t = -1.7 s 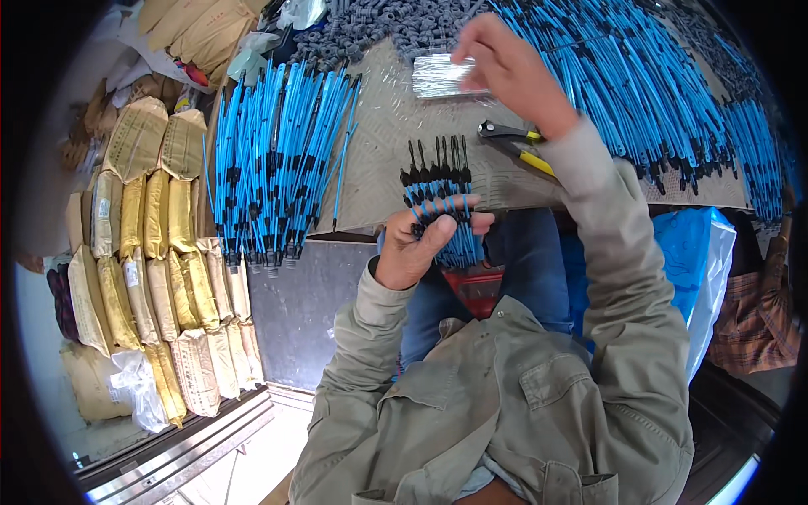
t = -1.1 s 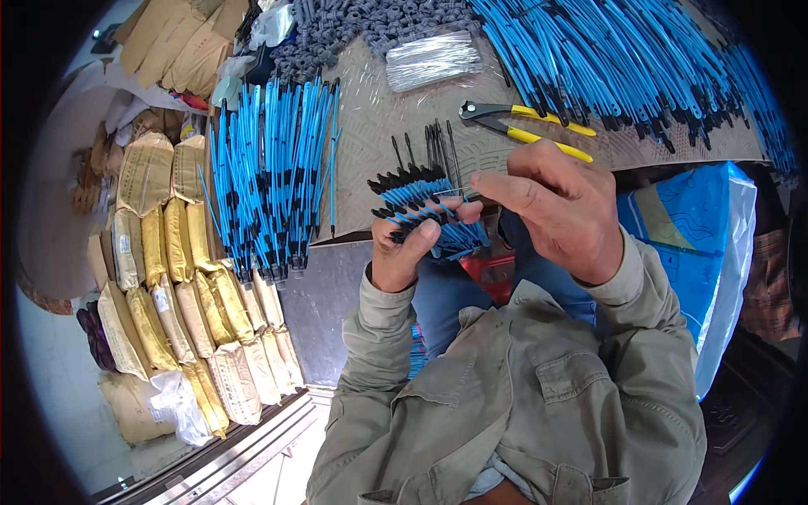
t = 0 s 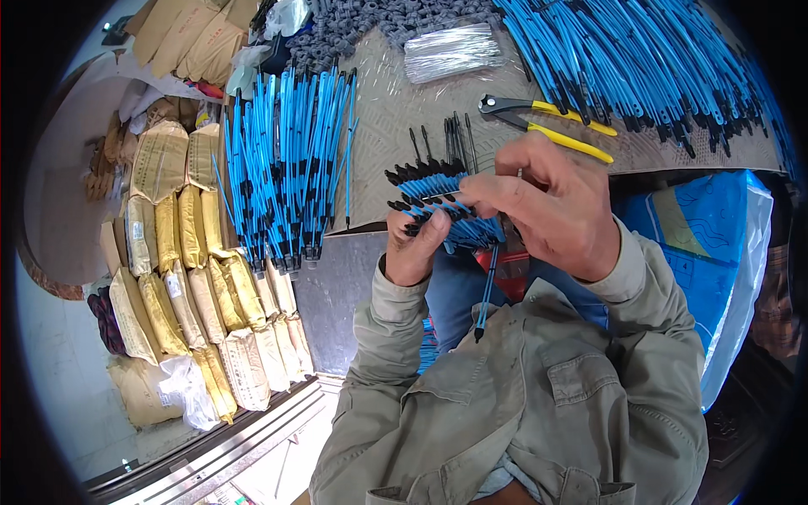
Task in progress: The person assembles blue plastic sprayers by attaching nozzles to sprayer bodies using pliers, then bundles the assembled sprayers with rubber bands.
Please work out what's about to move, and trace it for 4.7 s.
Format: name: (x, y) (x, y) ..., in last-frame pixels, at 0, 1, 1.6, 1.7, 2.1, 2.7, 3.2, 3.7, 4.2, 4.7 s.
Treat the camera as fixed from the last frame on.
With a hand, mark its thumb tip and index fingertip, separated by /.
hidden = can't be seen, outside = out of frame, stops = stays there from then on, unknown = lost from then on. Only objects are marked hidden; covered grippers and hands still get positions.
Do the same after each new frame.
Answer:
thin metal wire: (447, 194) (435, 200) (440, 196) (440, 195) (434, 196) (428, 206) (431, 207) (423, 197) (416, 190) (411, 184)
left hand: (439, 211)/(454, 188) (454, 219)/(471, 202) (438, 230)/(467, 207) (435, 232)/(469, 205) (432, 233)/(466, 203) (444, 248)/(467, 214) (432, 253)/(465, 206) (475, 227)/(473, 196) (475, 212)/(486, 194) (470, 211)/(481, 200)
right hand: (501, 208)/(476, 184) (495, 207)/(467, 190) (479, 196)/(466, 182) (488, 190)/(469, 182) (499, 200)/(466, 185) (487, 206)/(461, 192) (489, 207)/(466, 191) (454, 199)/(430, 178) (455, 40)/(452, 37) (488, 131)/(485, 125)

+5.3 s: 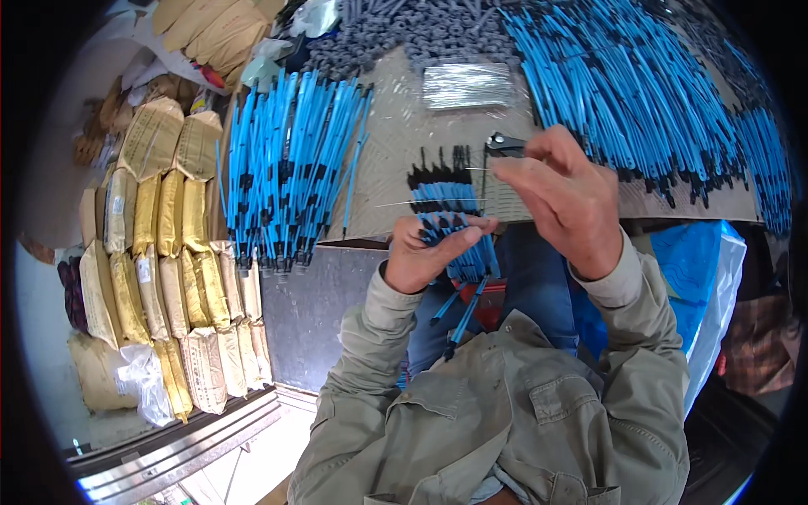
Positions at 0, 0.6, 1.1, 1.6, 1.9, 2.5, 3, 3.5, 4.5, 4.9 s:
bundle of blue ribs with black joints: (448, 218) (448, 218) (448, 217) (446, 218) (448, 220) (451, 225) (447, 226) (446, 229) (443, 240) (440, 244)
thin metal wire: (425, 201) (426, 200) (429, 201) (428, 202) (427, 203) (435, 208) (449, 217) (442, 221) (430, 235) (427, 234)
thin metal wire: (477, 168) (469, 166) (463, 164) (455, 167) (455, 168) (442, 173) (437, 179) (435, 186) (417, 191) (416, 203)
left hand: (476, 235)/(485, 226) (474, 235)/(484, 224) (477, 236)/(486, 223) (474, 238)/(485, 225) (475, 239)/(486, 225) (474, 241)/(485, 224) (474, 247)/(483, 225) (473, 253)/(480, 226) (464, 259)/(470, 237) (458, 259)/(464, 238)
right hand: (518, 179)/(505, 166) (522, 178)/(504, 162) (518, 175)/(496, 160) (495, 175)/(484, 162) (499, 174)/(491, 164) (465, 189)/(456, 171) (456, 194)/(441, 178) (456, 194)/(436, 185) (435, 193)/(415, 182) (434, 215)/(425, 203)

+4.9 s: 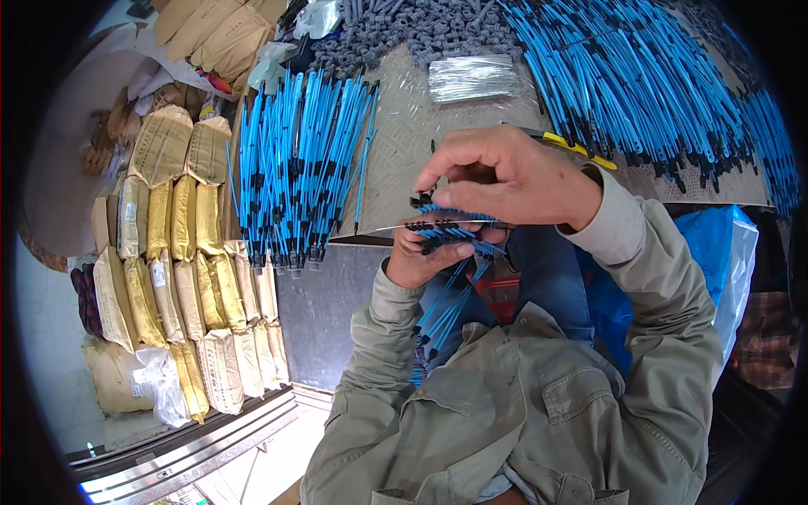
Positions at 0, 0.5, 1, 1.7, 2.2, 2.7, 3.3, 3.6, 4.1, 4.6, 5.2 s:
bundle of blue ribs with black joints: (452, 234) (447, 244) (462, 229) (457, 221) (466, 244) (469, 243) (473, 237) (470, 248) (484, 242) (477, 235) (478, 244)
thin metal wire: (439, 225) (431, 239) (462, 223) (455, 219) (470, 291) (475, 278) (464, 259) (474, 279) (492, 274) (489, 258) (477, 280)
thin metal wire: (427, 193) (427, 203) (438, 187) (450, 183) (476, 252) (490, 243) (478, 237) (482, 258) (512, 254) (507, 238) (501, 259)
left hand: (470, 249)/(476, 228) (449, 268)/(457, 240) (484, 258)/(492, 233) (484, 241)/(492, 222) (483, 281)/(498, 257) (468, 307)/(491, 254) (428, 283)/(446, 206) (433, 255)/(488, 200) (433, 239)/(495, 197) (446, 240)/(495, 197) (458, 248)/(491, 192)
right hand: (444, 204)/(435, 192) (428, 220)/(418, 197) (447, 173)/(462, 168) (502, 199)/(474, 162) (479, 228)/(445, 194) (469, 215)/(448, 183) (464, 181)/(446, 147) (465, 168)/(443, 148) (471, 69)/(476, 69) (474, 68)/(482, 68) (485, 94)/(480, 88)

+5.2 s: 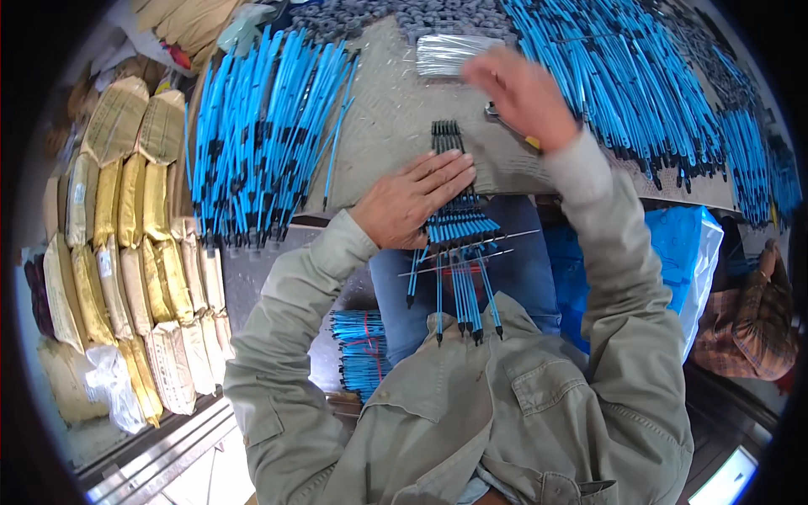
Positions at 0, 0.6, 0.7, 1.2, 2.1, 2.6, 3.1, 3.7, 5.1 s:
bundle of blue ribs with black joints: (458, 225) (459, 227) (459, 227) (460, 228) (472, 225) (462, 234) (462, 216) (477, 200) (515, 176)
thin metal wire: (456, 263) (456, 274) (456, 276) (456, 285) (469, 279) (441, 259) hidden hidden hidden
thin metal wire: (482, 241) (482, 257) (482, 260) (481, 273) (492, 261) (474, 199) hidden hidden hidden
thin metal wire: hidden (468, 125) (468, 124) (457, 123) (452, 120) (450, 121) (448, 121) (446, 121) hidden
right hand: (484, 71)/(480, 66) (499, 132)/(487, 124) (500, 133)/(488, 126) (486, 129)/(476, 119) (486, 119)/(482, 116) (485, 278)/(485, 250) (476, 221)/(471, 206) (517, 244)/(509, 223) (511, 152)/(494, 116)

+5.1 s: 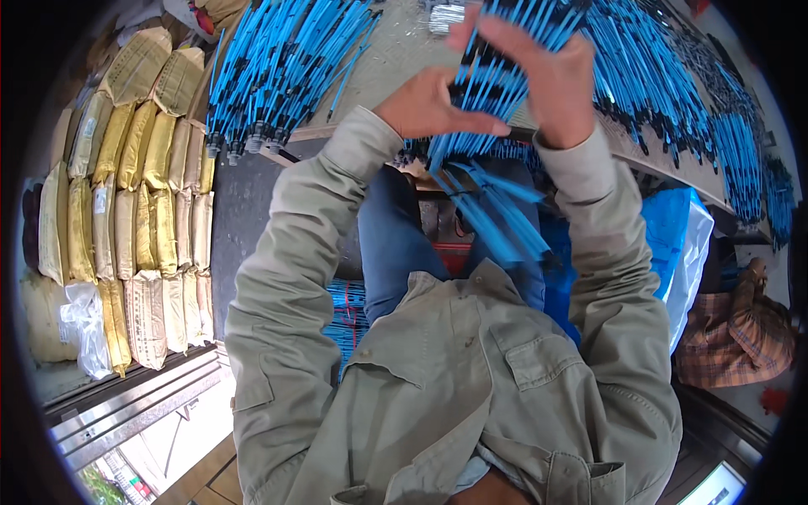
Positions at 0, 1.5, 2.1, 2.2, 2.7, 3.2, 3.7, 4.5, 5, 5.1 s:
bundle of blue ribs with black joints: (499, 88) hidden (524, 206) (522, 209) (524, 212) (526, 207) (525, 204) (524, 208) (523, 204) (525, 201)
grey slotted plastic hub: hidden hidden (487, 68) (484, 117) (496, 156) (502, 153) (502, 151) (513, 152) (503, 148) (502, 144)
left hand: (497, 119)/(499, 97) outside (471, 52)/(475, 51) (470, 101)/(480, 99) (480, 139)/(491, 133) (487, 141)/(496, 135) (502, 176)/(493, 134) (507, 178)/(507, 136) (510, 170)/(498, 134) (509, 166)/(498, 132)

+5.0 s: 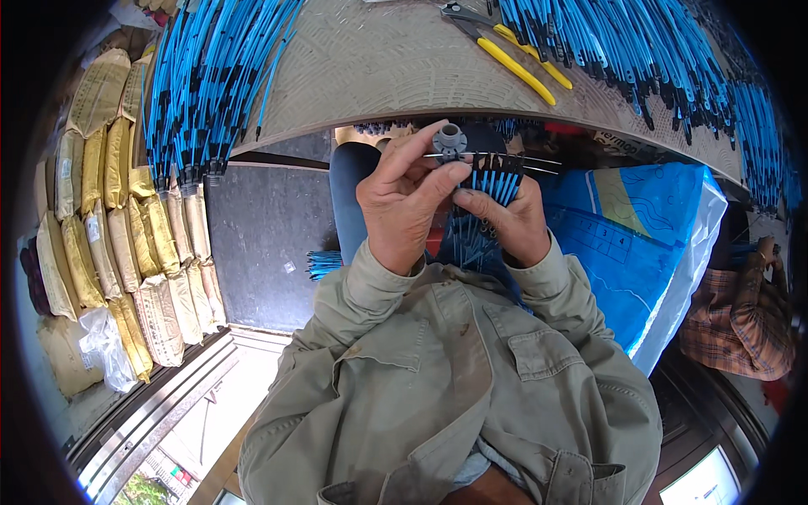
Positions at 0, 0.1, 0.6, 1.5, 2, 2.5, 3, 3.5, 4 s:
bundle of blue ribs with black joints: (480, 208) (480, 207) (472, 209) (484, 235) (478, 241) (465, 243) (467, 239) (465, 251) (472, 258)
thin metal wire: (501, 165) (503, 165) (499, 162) (497, 176) (493, 191) (477, 193) (473, 184) (475, 201) (470, 194)
thin metal wire: (492, 155) (491, 152) (481, 157) (478, 176) (474, 197) (458, 201) (457, 203) (460, 216) (462, 214)
grey slotted plastic hub: (449, 143) (447, 139) (440, 145) (444, 188) (439, 200) (423, 203) (429, 211) (429, 223) (435, 243)
left hand: (460, 171)/(443, 124) (456, 167)/(442, 123) (439, 167)/(437, 131) (425, 201)/(450, 167) (427, 224)/(446, 181) (407, 224)/(432, 187) (410, 222)/(438, 191) (409, 227)/(432, 201) (416, 255)/(437, 225)
right hand: (461, 196)/(455, 174) (461, 199)/(455, 170) (463, 192)/(465, 157) (462, 226)/(465, 192) (454, 239)/(462, 200) (455, 239)/(452, 213) (464, 230)/(448, 211) (458, 253)/(452, 220) (467, 261)/(459, 241)

